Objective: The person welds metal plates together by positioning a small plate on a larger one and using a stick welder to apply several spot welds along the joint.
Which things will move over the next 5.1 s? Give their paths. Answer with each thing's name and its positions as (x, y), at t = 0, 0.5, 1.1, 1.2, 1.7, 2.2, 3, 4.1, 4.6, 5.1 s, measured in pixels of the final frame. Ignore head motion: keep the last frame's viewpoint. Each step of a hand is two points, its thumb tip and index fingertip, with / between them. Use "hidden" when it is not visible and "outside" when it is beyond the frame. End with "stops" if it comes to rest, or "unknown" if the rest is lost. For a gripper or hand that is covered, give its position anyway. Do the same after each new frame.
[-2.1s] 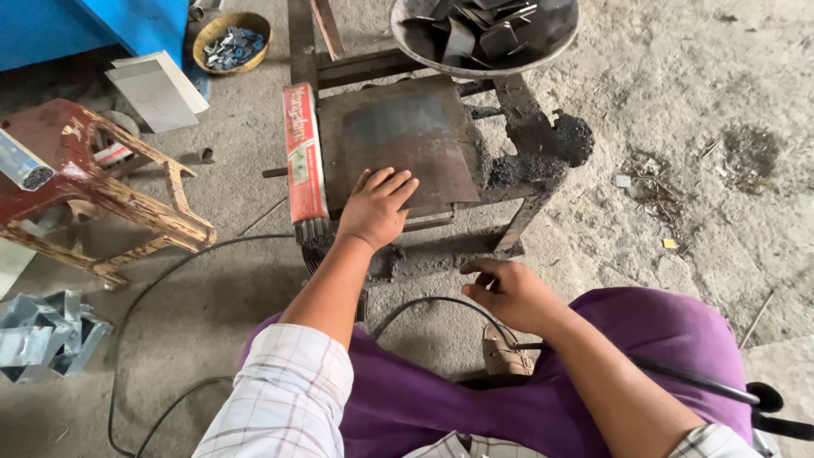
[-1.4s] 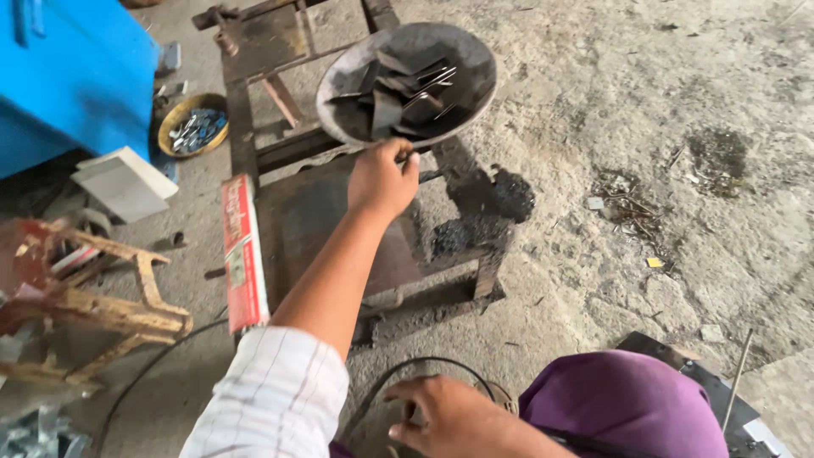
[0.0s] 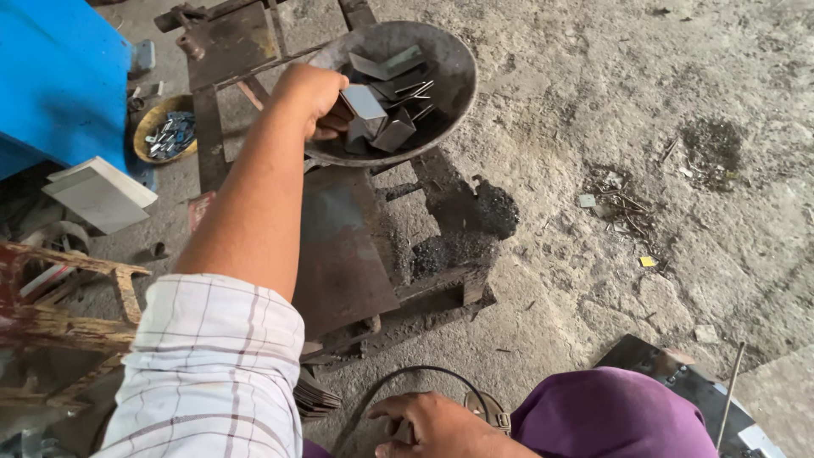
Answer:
small bent metal plate: (362, 102) (292, 103) (341, 298) (336, 296) (328, 297) (331, 294) (331, 292) (328, 295) (336, 291) (335, 290)
left hand: (348, 80)/(346, 96) (298, 130)/(302, 129) (349, 333)/(351, 329) (339, 325)/(341, 321) (329, 324)/(326, 315) (330, 323)/(324, 312) (332, 321)/(325, 309) (330, 323)/(328, 313) (336, 317)/(329, 307) (337, 319)/(336, 308)
right hand: (382, 452)/(370, 415) (380, 453)/(373, 415) (382, 452)/(378, 410) (386, 452)/(383, 407) (401, 439)/(397, 400) (399, 440)/(397, 400) (404, 439)/(401, 398) (404, 442)/(401, 399) (403, 450)/(397, 406) (663, 414)/(649, 363)

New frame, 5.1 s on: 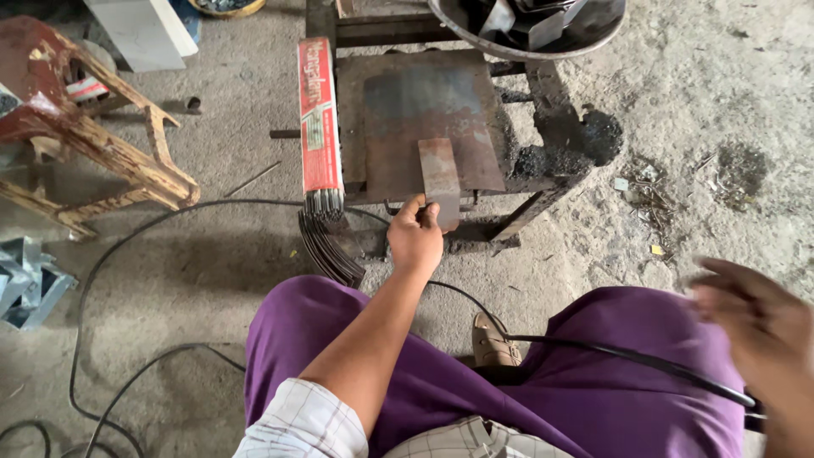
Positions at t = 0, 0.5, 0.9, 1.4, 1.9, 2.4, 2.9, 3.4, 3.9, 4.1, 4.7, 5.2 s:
black electrode holder with welding rod: (755, 419) (755, 419) (749, 409) (776, 370) (746, 251) (567, 230) (537, 234) (540, 232) (537, 230) (546, 230) (555, 222) (556, 227)
left hand: (435, 205)/(430, 200) (436, 204)/(434, 198) (433, 202)/(431, 198) (434, 204)/(431, 198) (436, 207)/(425, 200) (433, 207)/(423, 199) (432, 207)/(421, 200) (433, 208)/(422, 200) (431, 212)/(426, 203) (423, 217)/(414, 198) (432, 209)/(429, 208) (430, 209)/(430, 208)
right hand: (714, 290)/(705, 264) outside outside/(809, 360) (805, 362)/(794, 351) (766, 224)/(757, 226) (521, 252)/(555, 211) (505, 258)/(548, 202) (507, 256)/(552, 199) (506, 258)/(539, 203) (508, 255)/(534, 207) (523, 238)/(547, 219) (526, 239)/(549, 218)

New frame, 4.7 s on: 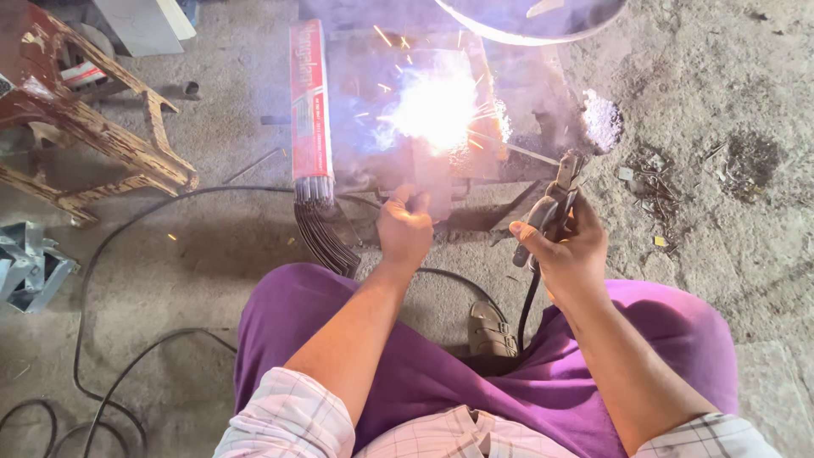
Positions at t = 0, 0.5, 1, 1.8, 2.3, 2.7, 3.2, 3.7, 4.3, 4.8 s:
black electrode holder with welding rod: (551, 210) (552, 215) (553, 215) (551, 215) (550, 216) (551, 218) (552, 218) (585, 233) (602, 237) (521, 239)
left hand: (427, 194)/(425, 194) (426, 194)/(425, 193) (423, 197)/(411, 184) (429, 193)/(428, 195) (428, 192)/(428, 193) (429, 192)/(431, 193) (430, 191)/(429, 190) (431, 190)/(432, 190) (438, 195)/(414, 188) (456, 212)/(446, 215)
right hand: (518, 225)/(544, 206) (521, 226)/(546, 205) (530, 224)/(548, 198) (529, 219)/(548, 201) (528, 220)/(549, 202) (530, 220)/(548, 202) (535, 216)/(555, 196) (621, 204)/(587, 212) (635, 208)/(615, 212) (510, 275)/(525, 235)

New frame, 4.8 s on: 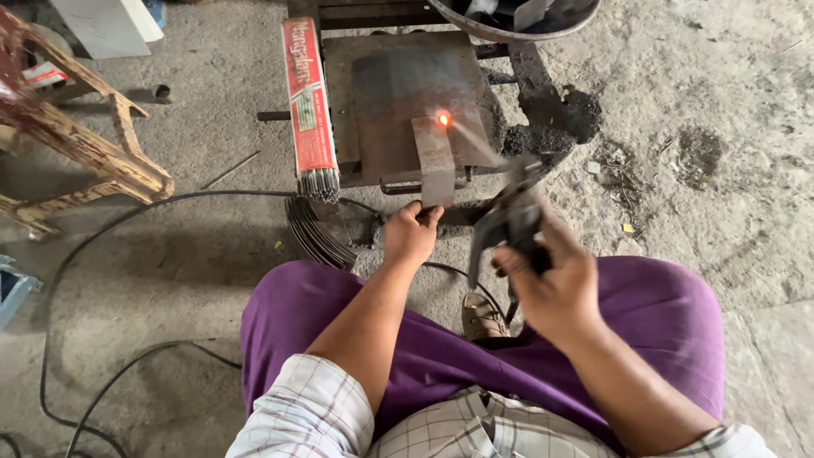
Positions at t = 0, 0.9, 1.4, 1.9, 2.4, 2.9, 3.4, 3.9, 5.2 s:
black electrode holder with welding rod: (514, 216) (406, 274) (398, 270) (394, 269) (397, 269) (403, 264) (401, 263) (403, 257) (395, 207)
left hand: (442, 207)/(432, 211) (444, 204)/(450, 219) (452, 210)/(454, 231) (455, 214)/(456, 227) (458, 198)/(465, 195) (457, 207)/(461, 208) (450, 208)/(454, 209) (455, 204)/(459, 204) (472, 249)/(479, 226)
right hand: (506, 249)/(516, 213) (411, 298)/(405, 262) (404, 297)/(397, 260) (403, 296)/(394, 255) (401, 293)/(394, 250) (405, 290)/(406, 241) (409, 288)/(404, 241) (411, 286)/(408, 241) (395, 229)/(396, 186)

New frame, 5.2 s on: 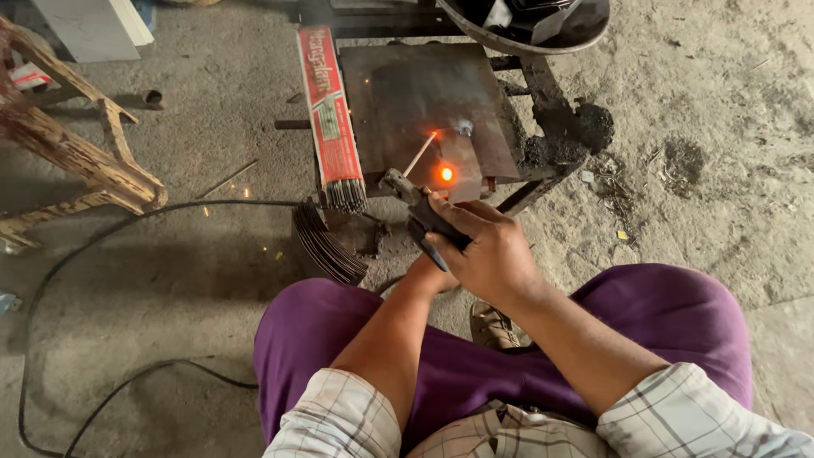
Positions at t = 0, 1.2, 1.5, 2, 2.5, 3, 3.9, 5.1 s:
right hand: (431, 240)/(433, 197) (431, 235)/(432, 190) (433, 235)/(435, 193) (435, 233)/(437, 185) (439, 232)/(439, 183) (440, 232)/(445, 185) (441, 249)/(448, 202) (445, 250)/(446, 202)

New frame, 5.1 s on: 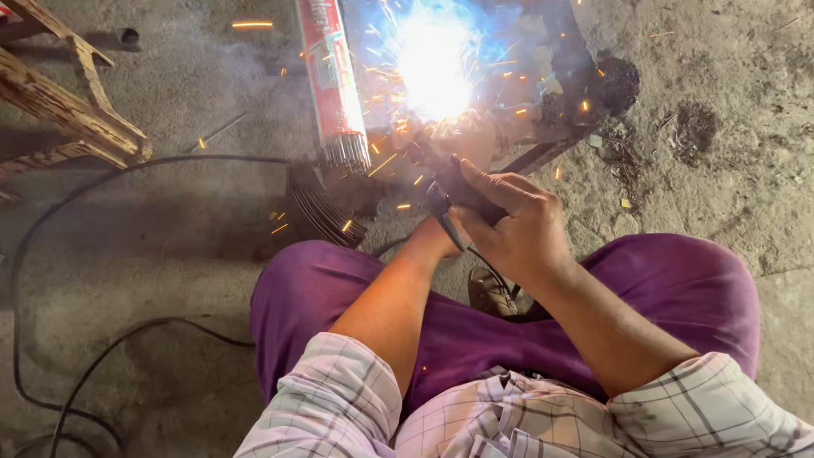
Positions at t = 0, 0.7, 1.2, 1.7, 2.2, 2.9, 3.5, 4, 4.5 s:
black electrode holder with welding rod: (458, 186) (459, 185) (460, 179) (465, 178) (500, 157) (576, 152) (571, 147) stops
left hand: (499, 216)/(507, 201) (497, 213)/(508, 196) (485, 216)/(502, 203) (471, 217)/(492, 197) (471, 237)/(442, 230) (461, 245)/(451, 182) (458, 240)/(443, 180) (449, 242)/(437, 187) (453, 238)/(447, 175)
right hand: (458, 212)/(462, 160) (457, 211)/(462, 161) (460, 209)/(467, 165) (463, 207)/(477, 155) (481, 174)/(488, 140) (558, 155)/(565, 132) (553, 154)/(556, 135) stops

